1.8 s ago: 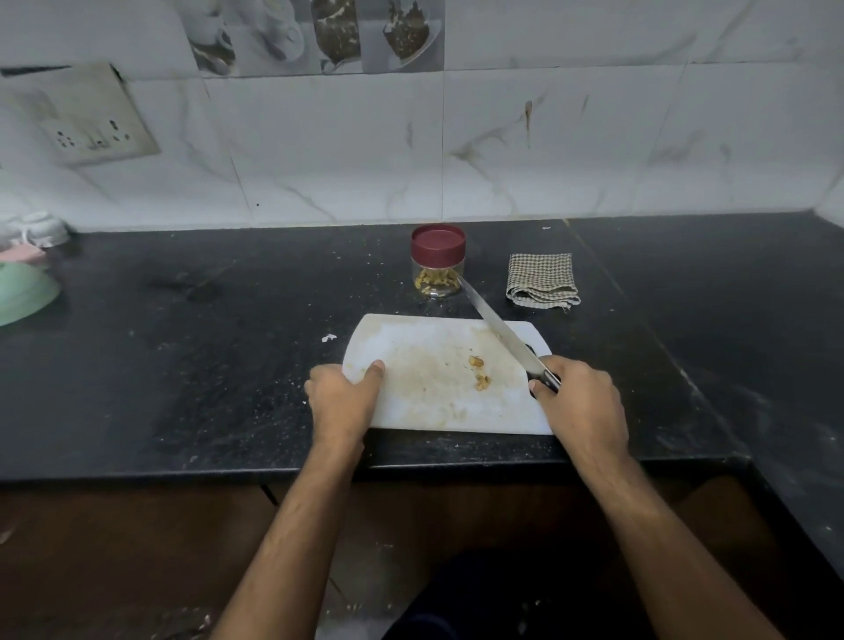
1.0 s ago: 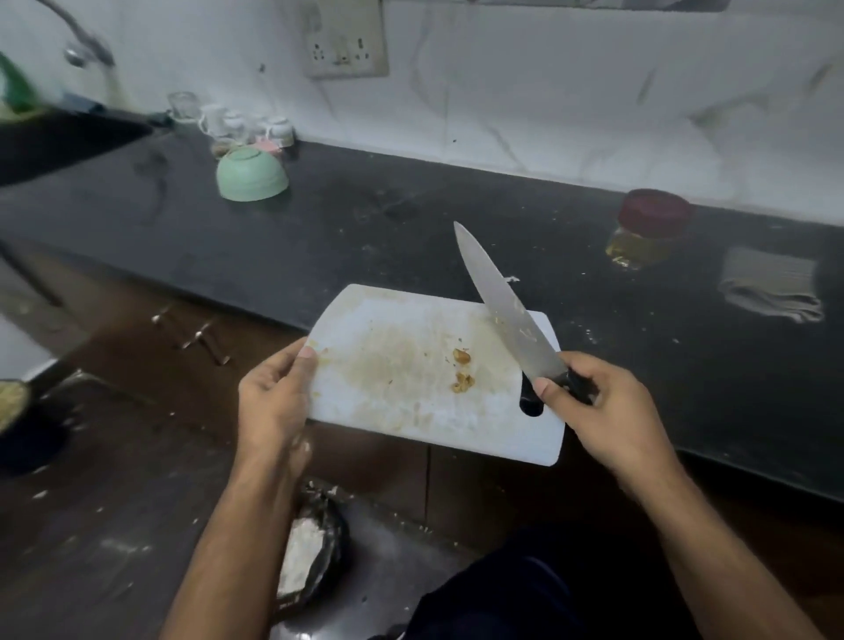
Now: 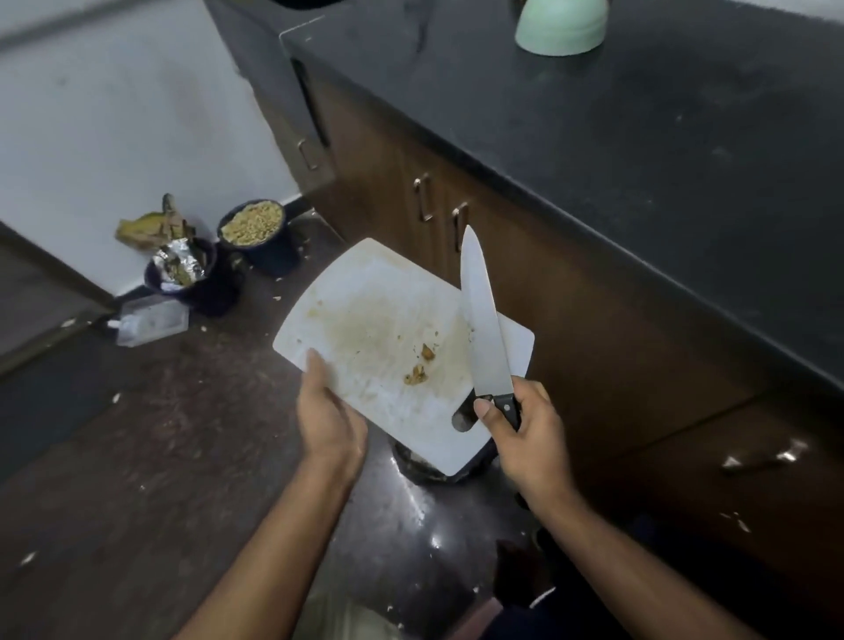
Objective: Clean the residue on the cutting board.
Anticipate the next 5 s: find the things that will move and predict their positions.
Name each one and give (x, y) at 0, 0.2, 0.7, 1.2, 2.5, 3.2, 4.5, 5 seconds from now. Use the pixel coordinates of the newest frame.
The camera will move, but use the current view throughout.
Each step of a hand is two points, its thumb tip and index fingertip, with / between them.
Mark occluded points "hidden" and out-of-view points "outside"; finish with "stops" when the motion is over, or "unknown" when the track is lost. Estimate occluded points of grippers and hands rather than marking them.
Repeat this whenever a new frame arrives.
white plastic cutting board: (402, 354) (389, 364) (385, 371) (404, 388) (385, 433) (392, 445) stops
black-handled kitchen knife: (489, 359) (474, 370) (506, 382) (465, 396) (435, 469) (454, 467) (427, 463) (425, 447)
left hand: (315, 353)/(339, 335) (377, 407)/(357, 376) (356, 410)/(348, 385) (370, 419)/(369, 394) (362, 464)/(359, 447) (374, 472)/(367, 457) (362, 455)/(366, 448) (363, 460)/(368, 451)
right hand: (480, 401)/(487, 380) (462, 412)/(473, 390) (501, 423)/(514, 415) (490, 438)/(476, 428) (481, 501)/(488, 509) (497, 507)/(496, 512) (462, 484)/(468, 483) (456, 476)/(455, 472)

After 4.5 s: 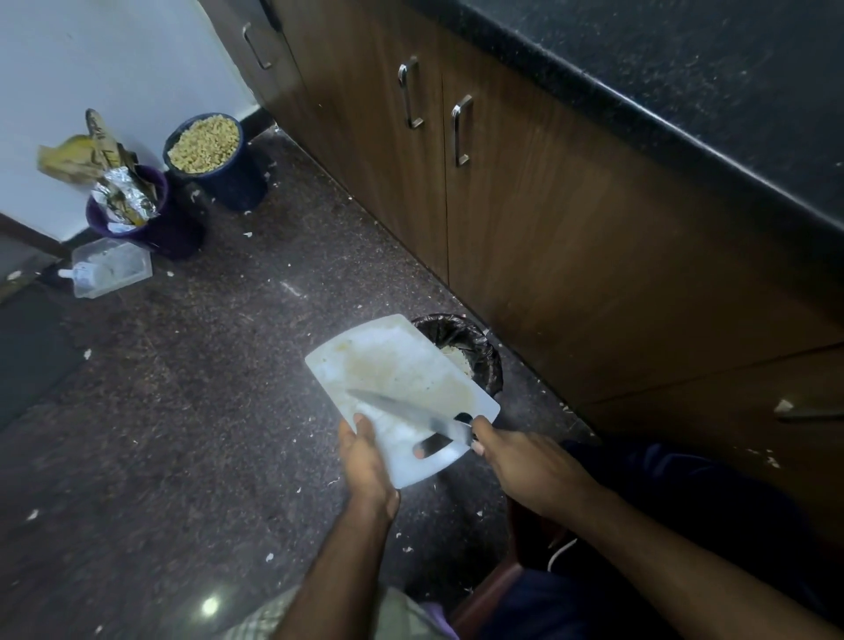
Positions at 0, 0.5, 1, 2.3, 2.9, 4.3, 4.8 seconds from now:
white plastic cutting board: (400, 396) (400, 402) (408, 412) (415, 447) (408, 450) (385, 372) (667, 501)
black-handled kitchen knife: (435, 422) (432, 407) (431, 401) (472, 411) (491, 406) (700, 432) outside
left hand: (360, 415)/(364, 405) (362, 420)/(367, 408) (370, 422)/(379, 417) (366, 434)/(381, 443) (356, 436)/(373, 446) (304, 348)/(305, 343) (589, 460)/(606, 465)
right hand: (476, 444)/(482, 442) (470, 437)/(468, 432) (465, 428)/(469, 424) (503, 427)/(504, 416) (536, 432)/(541, 423) (743, 501)/(754, 460) outside

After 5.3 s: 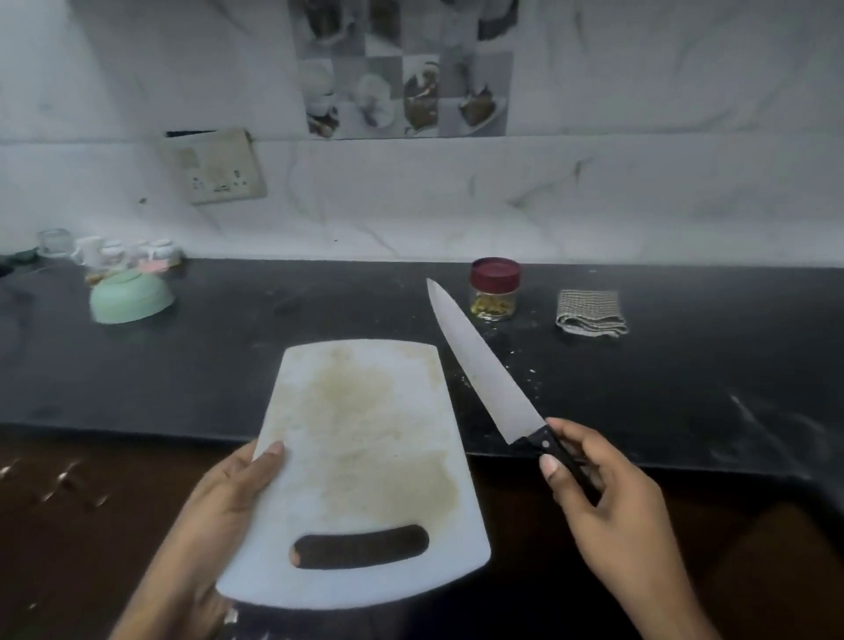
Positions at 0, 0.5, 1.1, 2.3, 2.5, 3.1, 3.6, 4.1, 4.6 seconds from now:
white plastic cutting board: (359, 468) (542, 414) (542, 389) (586, 387) (586, 387) (572, 380) (561, 363) stops
black-handled kitchen knife: (508, 402) (635, 405) (638, 397) (638, 380) (571, 390) (519, 375) (504, 377) (498, 383) (499, 384)
checkered cloth: (589, 313) (589, 313) (589, 313) (589, 313) (589, 313) (589, 313) (589, 313) (593, 304) (525, 342)
left hand: (289, 451)/(317, 454) (473, 389)/(494, 405) (563, 429)/(547, 418) (631, 396)/(648, 429) (598, 396)/(613, 417) (525, 366)/(537, 374) (512, 363)/(518, 377) (507, 369)/(505, 379) (510, 376)/(515, 384)
right hand: (543, 462)/(543, 424) (662, 451)/(658, 423) (666, 443)/(661, 416) (658, 435)/(657, 404) (599, 442)/(586, 411) (552, 404)/(547, 377) (586, 327)/(579, 332) (573, 310)/(585, 309) (512, 361)/(524, 368)

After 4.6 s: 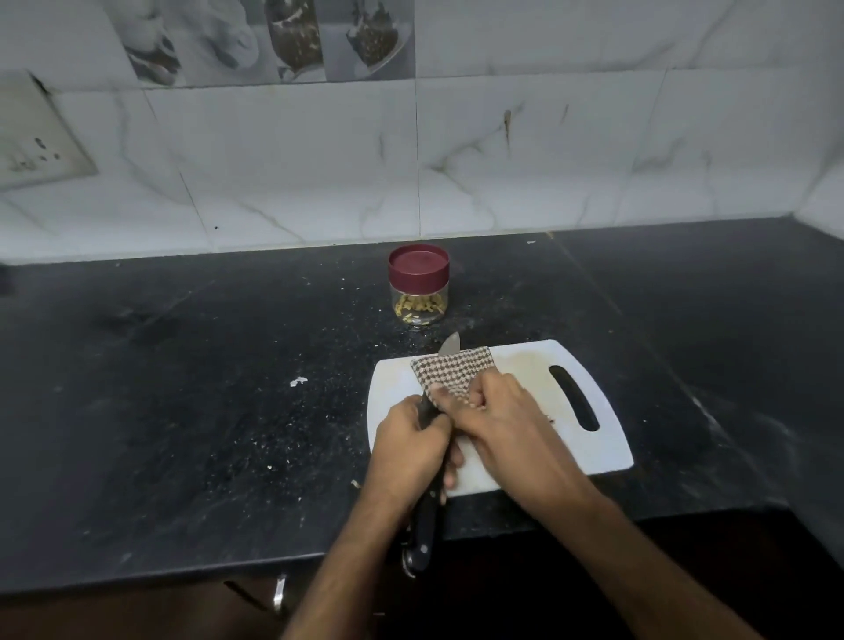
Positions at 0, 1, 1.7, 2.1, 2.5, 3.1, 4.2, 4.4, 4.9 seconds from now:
black-handled kitchen knife: (431, 429) (342, 451) (351, 426) (348, 449) stops
checkered cloth: (458, 376) (503, 386) (503, 386) (488, 392) (479, 380) (474, 415) (437, 395) (528, 325) (399, 381)
left hand: (443, 418)/(451, 430) (327, 410)/(340, 435) (342, 406)/(319, 407) (408, 396)/(386, 376) (441, 445)/(402, 374) (442, 456)/(397, 373) stops
right hand: (442, 412)/(459, 412) (466, 421)/(462, 385) (465, 423)/(462, 385) (466, 379)/(488, 413) (480, 396)/(475, 356) (491, 409)/(449, 387) (470, 408)/(444, 369) (558, 346)/(535, 310) (437, 390)/(403, 362)

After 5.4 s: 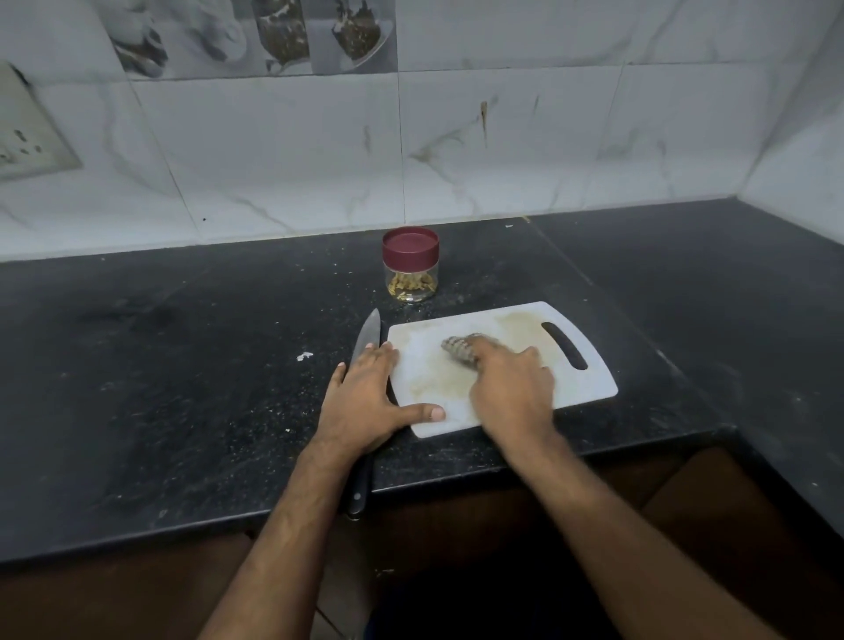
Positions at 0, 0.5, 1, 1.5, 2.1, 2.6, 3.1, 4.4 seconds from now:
white plastic cutting board: (498, 367) (500, 378) (495, 375) (488, 382) (475, 375) (464, 349) (471, 353) (476, 366)
checkered cloth: (464, 350) (450, 333) (418, 421) (423, 397) (450, 357) (489, 304) (431, 356) (487, 302)
left hand: (444, 409)/(396, 344) (388, 368)/(396, 343) (382, 360)/(391, 336) (389, 360)/(386, 337) (401, 378)/(382, 336) (384, 369)/(394, 342) (414, 386)/(392, 343) (397, 384)/(383, 335)
right hand: (493, 365)/(474, 327) (477, 337)/(442, 310) (444, 411)/(394, 411) (446, 393)/(402, 383) (476, 358)/(440, 333) (511, 307)/(493, 292) (458, 361)/(420, 337) (513, 300)/(499, 293)

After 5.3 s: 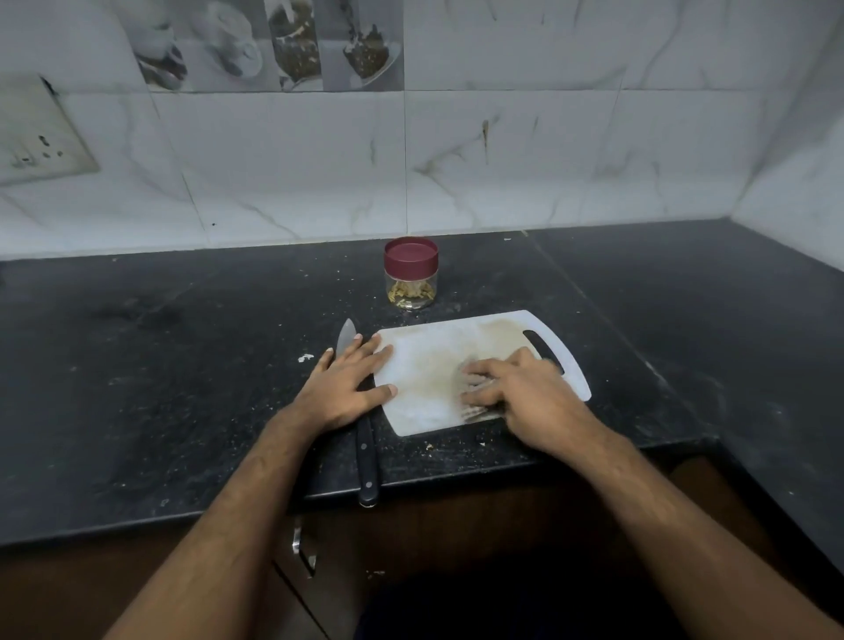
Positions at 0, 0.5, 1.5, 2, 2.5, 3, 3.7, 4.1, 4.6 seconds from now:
checkered cloth: (477, 389) (419, 338) (502, 351) (489, 385) (511, 369) (512, 347) (518, 324) (520, 267) (506, 287)
left hand: (392, 386)/(390, 343) (403, 392)/(397, 349) (403, 384)/(393, 347) (480, 359)/(463, 343) (475, 316)/(475, 344) (479, 322)/(476, 329) (495, 287)/(493, 286) (500, 248)/(499, 234) (489, 277)/(475, 257)
right hand: (500, 398)/(460, 372) (437, 335)/(407, 322) (523, 352)/(488, 333) (507, 341)/(472, 354) (535, 362)/(538, 341) (537, 344)/(556, 323) (542, 315)/(546, 292) (539, 275)/(531, 261) (508, 300)/(519, 281)

